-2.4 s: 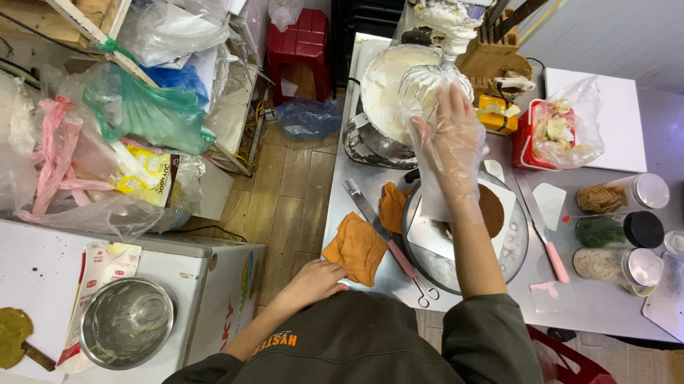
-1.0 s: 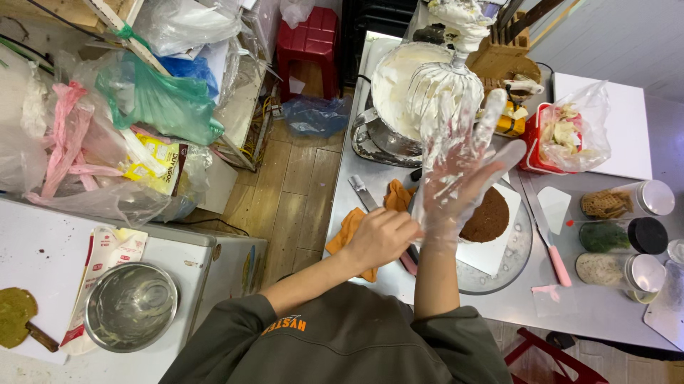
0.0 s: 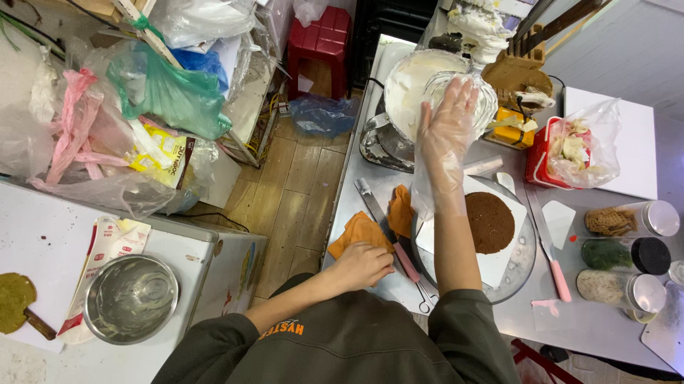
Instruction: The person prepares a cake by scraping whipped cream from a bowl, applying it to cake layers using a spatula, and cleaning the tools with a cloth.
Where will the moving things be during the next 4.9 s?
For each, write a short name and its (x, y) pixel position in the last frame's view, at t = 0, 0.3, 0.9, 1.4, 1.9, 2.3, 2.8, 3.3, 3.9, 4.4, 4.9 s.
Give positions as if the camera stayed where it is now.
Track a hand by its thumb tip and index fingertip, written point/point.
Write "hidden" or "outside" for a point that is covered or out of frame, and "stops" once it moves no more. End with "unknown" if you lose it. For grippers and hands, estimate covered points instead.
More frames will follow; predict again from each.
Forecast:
left hand: (393, 272)/(385, 265) (387, 272)/(379, 266) (379, 272)/(376, 264) (373, 270)/(366, 265) (371, 270)/(363, 264) (369, 273)/(361, 268) (367, 272)/(359, 266) (366, 274)/(360, 266) (366, 282)/(359, 278) (368, 289)/(360, 283) (385, 294)/(377, 291)
right hand: (425, 103)/(463, 80) (411, 103)/(457, 70) (415, 90)/(465, 44) (391, 142)/(432, 98) (377, 117)/(416, 59) (396, 117)/(418, 71) (397, 94)/(414, 53) (391, 121)/(399, 87) (386, 114)/(412, 67) (477, 102)/(488, 107) (524, 94)/(504, 105)

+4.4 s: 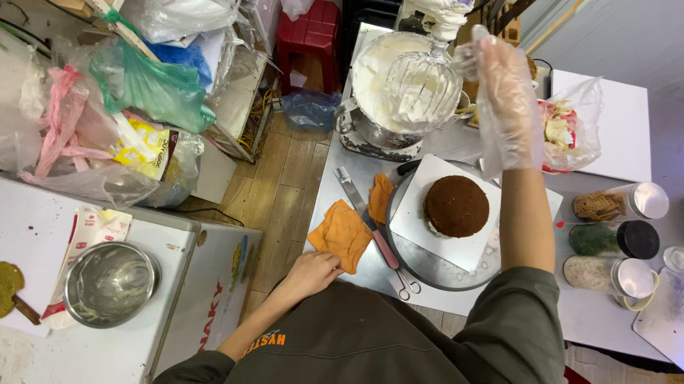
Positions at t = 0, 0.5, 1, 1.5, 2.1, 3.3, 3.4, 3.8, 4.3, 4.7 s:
cream-covered wire mixer whisk: (423, 90) (423, 90) (429, 86) (447, 81) (439, 84) (426, 85) (426, 85) (426, 85) (419, 88) (416, 85)
left hand: (342, 272)/(335, 267) (360, 277)/(353, 274) (367, 274)/(360, 272) (365, 268)/(358, 265) (364, 265)/(362, 258) (365, 268)/(358, 266) stops
right hand: (434, 76)/(449, 83) (482, 68)/(467, 82) (461, 71)/(461, 60) (499, 51)/(475, 60) (486, 58)/(473, 59) (512, 55)/(496, 55) (498, 61)/(492, 42) (493, 45)/(472, 61) (467, 52)/(463, 79) (501, 12)/(463, 35)

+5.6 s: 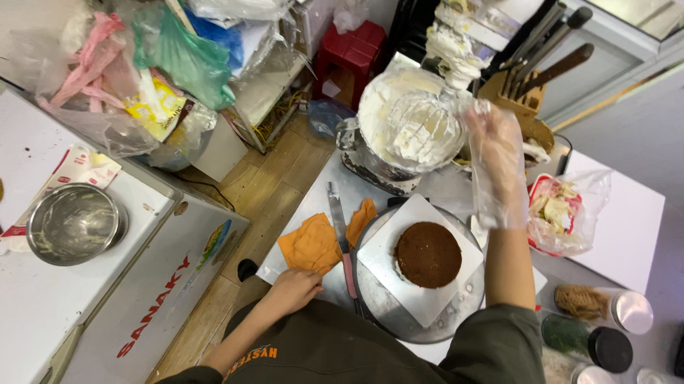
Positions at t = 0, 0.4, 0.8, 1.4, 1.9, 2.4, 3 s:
left hand: (321, 290)/(315, 285) (320, 296)/(313, 292) (317, 294)/(311, 290) (316, 293)/(309, 289) (317, 294)/(311, 290) (316, 295)/(310, 292) (306, 287)/(303, 283)
right hand: (463, 106)/(457, 114) (455, 128)/(457, 139) (472, 142)/(463, 161) (512, 140)/(489, 142) (442, 141)/(466, 119) (452, 126)/(460, 112) (472, 117)/(472, 113)

